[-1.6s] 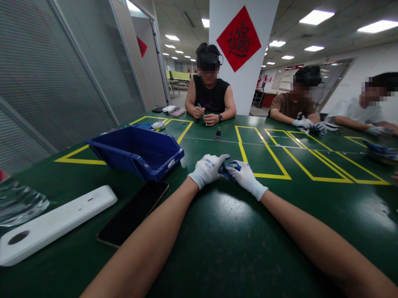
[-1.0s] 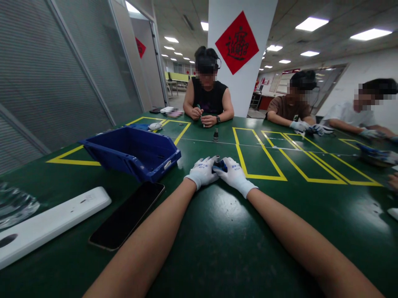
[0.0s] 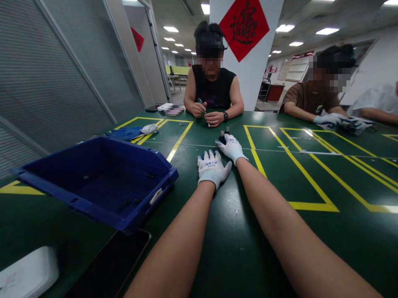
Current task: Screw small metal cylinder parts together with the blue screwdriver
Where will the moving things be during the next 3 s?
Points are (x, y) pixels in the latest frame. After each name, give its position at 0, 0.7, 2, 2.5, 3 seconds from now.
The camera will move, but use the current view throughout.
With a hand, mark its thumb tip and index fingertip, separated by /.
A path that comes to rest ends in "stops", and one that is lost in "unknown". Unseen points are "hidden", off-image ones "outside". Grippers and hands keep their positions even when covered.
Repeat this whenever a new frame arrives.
small metal cylinder assembly: (226, 131) (226, 131) (235, 134) (295, 147) (365, 185)
left hand: (230, 162)/(217, 152) (234, 165)/(225, 156) (234, 166)/(226, 158) (230, 171)/(224, 164) (229, 196)/(221, 181)
right hand: (217, 141)/(222, 138) (219, 142)/(223, 137) (230, 137)/(234, 133) (288, 151)/(296, 147) (347, 183)/(358, 181)

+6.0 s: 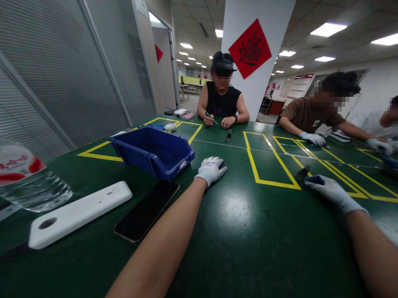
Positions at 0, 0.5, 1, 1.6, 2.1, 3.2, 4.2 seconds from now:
small metal cylinder assembly: hidden (304, 173) (305, 172) (302, 170) (302, 170) (241, 169) (250, 166)
left hand: (228, 167)/(224, 162) (228, 168)/(224, 162) (228, 168)/(224, 161) (228, 168)/(224, 161) (228, 168)/(224, 161) (243, 180)/(241, 173) (243, 172)/(237, 154)

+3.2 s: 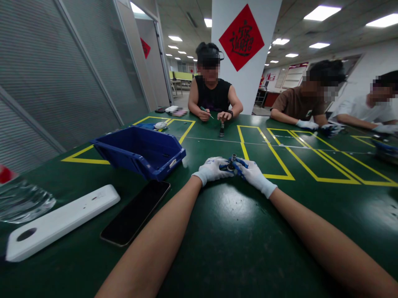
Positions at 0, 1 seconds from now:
small metal cylinder assembly: (232, 164) (242, 161)
left hand: (234, 175)/(233, 168) (234, 166)/(228, 149)
right hand: (236, 163)/(231, 162) (244, 155)/(242, 163)

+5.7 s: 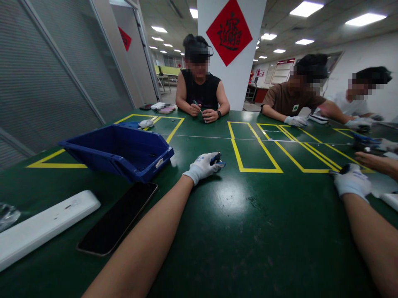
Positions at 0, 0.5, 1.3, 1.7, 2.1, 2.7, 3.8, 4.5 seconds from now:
small metal cylinder assembly: (345, 170) (274, 163) (216, 164) (218, 162) (221, 159) (218, 160) (226, 149) (217, 152)
small dark metal part: (216, 159) (215, 158) (203, 151) (210, 154) (213, 157) hidden (210, 155) (212, 155)
left hand: (222, 165)/(220, 154) (221, 165)/(216, 160) (209, 154)/(203, 149) (213, 159)/(211, 152) (217, 163)/(216, 154) (217, 166)/(218, 160) (214, 162)/(211, 155) (216, 165)/(210, 150)
right hand: (330, 168)/(347, 169) (271, 166)/(272, 155) (215, 170)/(215, 150) (224, 155)/(228, 158) (225, 153)/(225, 145) (218, 161)/(218, 152) (226, 152)/(226, 145) (215, 157)/(217, 149)

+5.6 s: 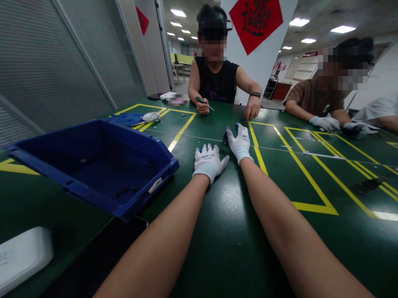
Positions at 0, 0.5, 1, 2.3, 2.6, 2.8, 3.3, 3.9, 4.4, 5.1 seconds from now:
small metal cylinder assembly: (227, 137) (229, 134) (280, 144) (332, 187) (332, 187) (332, 187) (328, 188) (325, 186) (321, 177) (322, 177)
small metal cylinder assembly: (367, 185) (367, 185) (367, 185) (377, 172) (383, 178) (392, 186) outside stops
left hand: (229, 156)/(216, 147) (232, 160)/(222, 150) (229, 164)/(224, 157) unknown
right hand: (227, 130)/(235, 125) (223, 137)/(229, 134) (273, 145)/(281, 142) (357, 168)/(370, 162) (378, 175)/(366, 176) (375, 173)/(364, 167) (341, 175)/(330, 173) (332, 174)/(330, 177) (311, 180)/(320, 175) (312, 181)/(323, 176)

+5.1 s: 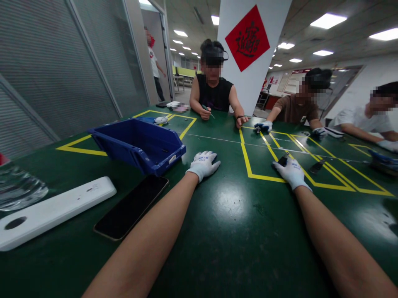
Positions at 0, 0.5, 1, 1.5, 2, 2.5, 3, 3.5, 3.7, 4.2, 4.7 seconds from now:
small metal cylinder assembly: (283, 161) (282, 162) (283, 161) (283, 161) (283, 161) (283, 161) (260, 157) (253, 149) (247, 142) hidden hidden
right hand: (275, 162)/(284, 161) (282, 165)/(296, 156) (293, 165)/(299, 162) (287, 165)/(297, 166) (289, 167)/(298, 165) (279, 162)/(288, 160) (255, 161)/(261, 158) (250, 152)/(257, 147) (245, 145)/(254, 139) (265, 151)/(277, 141) (310, 165)/(323, 167)

